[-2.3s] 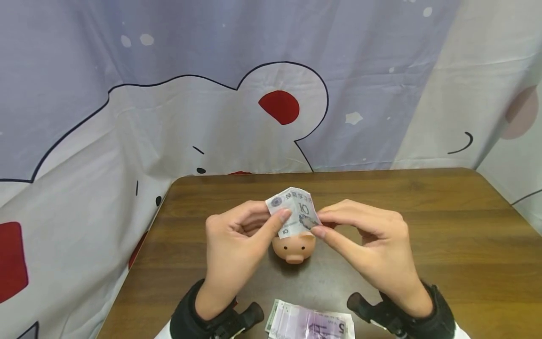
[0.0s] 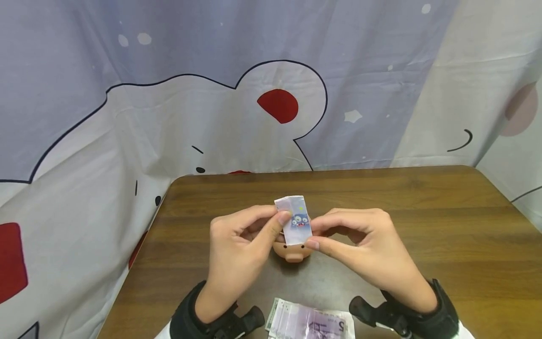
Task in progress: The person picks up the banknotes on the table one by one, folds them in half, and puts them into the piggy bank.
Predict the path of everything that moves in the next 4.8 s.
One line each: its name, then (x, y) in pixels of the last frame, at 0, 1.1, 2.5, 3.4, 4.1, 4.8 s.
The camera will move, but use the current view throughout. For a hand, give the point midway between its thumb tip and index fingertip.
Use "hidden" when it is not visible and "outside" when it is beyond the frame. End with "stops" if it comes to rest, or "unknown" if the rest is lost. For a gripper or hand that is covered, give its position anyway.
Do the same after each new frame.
blue 10-yuan banknote: (295, 220) (301, 230) (309, 234) (304, 231) (299, 245) (298, 212)
left hand: (286, 216) (297, 223) (304, 231) (299, 227) (297, 240) (292, 221)
right hand: (305, 237) (313, 215) (316, 225) (305, 239) (305, 229) (303, 198)

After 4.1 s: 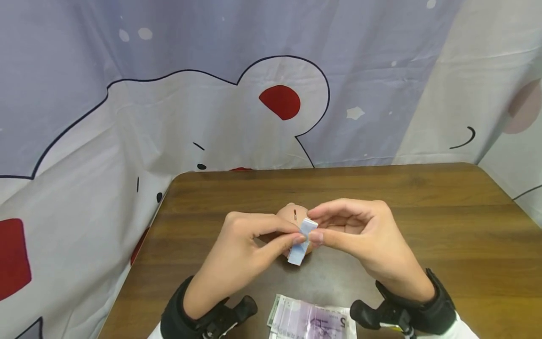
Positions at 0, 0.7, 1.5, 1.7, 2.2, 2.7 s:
blue 10-yuan banknote: (302, 242) (300, 209) (301, 205) (300, 205) hidden hidden
left hand: (300, 236) (294, 218) (294, 222) stops
right hand: (308, 226) (305, 195) (295, 201) (294, 202) (287, 206) (290, 207)

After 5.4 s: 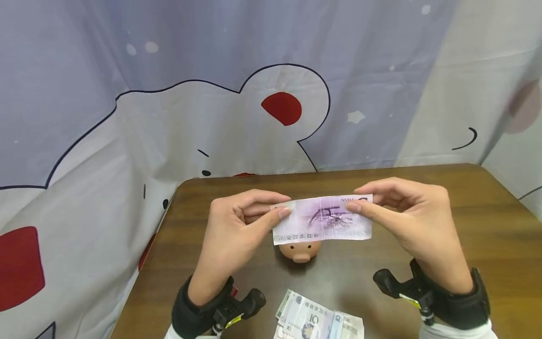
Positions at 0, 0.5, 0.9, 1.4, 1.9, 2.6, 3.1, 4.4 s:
purple 5-yuan banknote: (323, 219) (319, 208) (314, 212) (318, 217) (313, 225) (316, 218) (310, 218) (315, 221)
left hand: (287, 206) (300, 212) (307, 204) (309, 205) (305, 206) (303, 209) (296, 208) (308, 215)
right hand: (350, 202) (334, 202) (313, 215) (336, 203) (331, 215) (333, 208) (327, 217) (321, 211)

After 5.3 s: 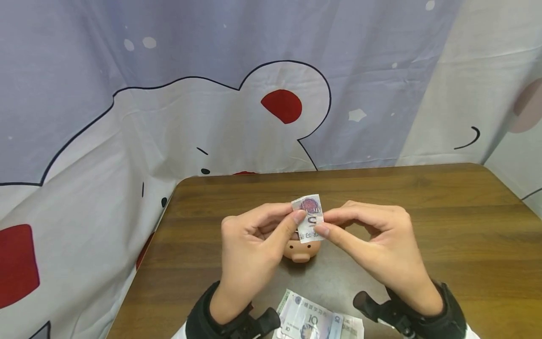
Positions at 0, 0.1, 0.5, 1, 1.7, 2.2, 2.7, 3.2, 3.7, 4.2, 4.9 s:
purple 5-yuan banknote: (309, 218) (308, 219) (303, 213) (305, 219) (316, 224) (320, 235) (315, 230) (311, 226) (313, 220) (315, 199) (300, 210)
left hand: (302, 214) (300, 212) (294, 208) (298, 212) (312, 222) (314, 229) (307, 222) (305, 218) (307, 218) (296, 203) (297, 227)
right hand: (318, 224) (316, 227) (314, 228) (316, 221) (320, 222) (320, 222) (313, 222) (310, 228) (307, 229) (305, 201) (296, 207)

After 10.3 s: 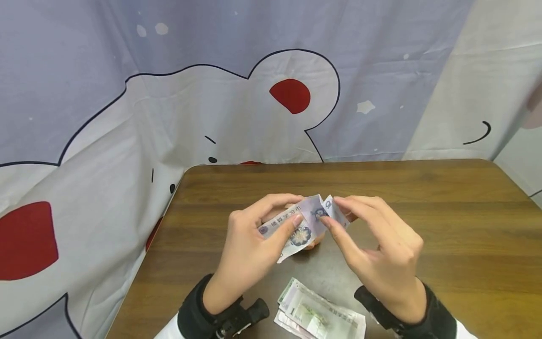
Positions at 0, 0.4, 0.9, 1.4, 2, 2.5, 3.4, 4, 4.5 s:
blue 10-yuan banknote: (306, 223) (306, 224) (301, 227) (320, 228) (311, 224) (311, 224) (314, 233) (321, 244) (309, 229)
left hand: (300, 208) (300, 199) (302, 203) (304, 215) (291, 213) (290, 213) (307, 226) (309, 233) (296, 223)
right hand: (326, 210) (299, 233) (312, 228) (335, 213) (329, 224) (332, 221) (318, 231) (330, 226) (318, 237)

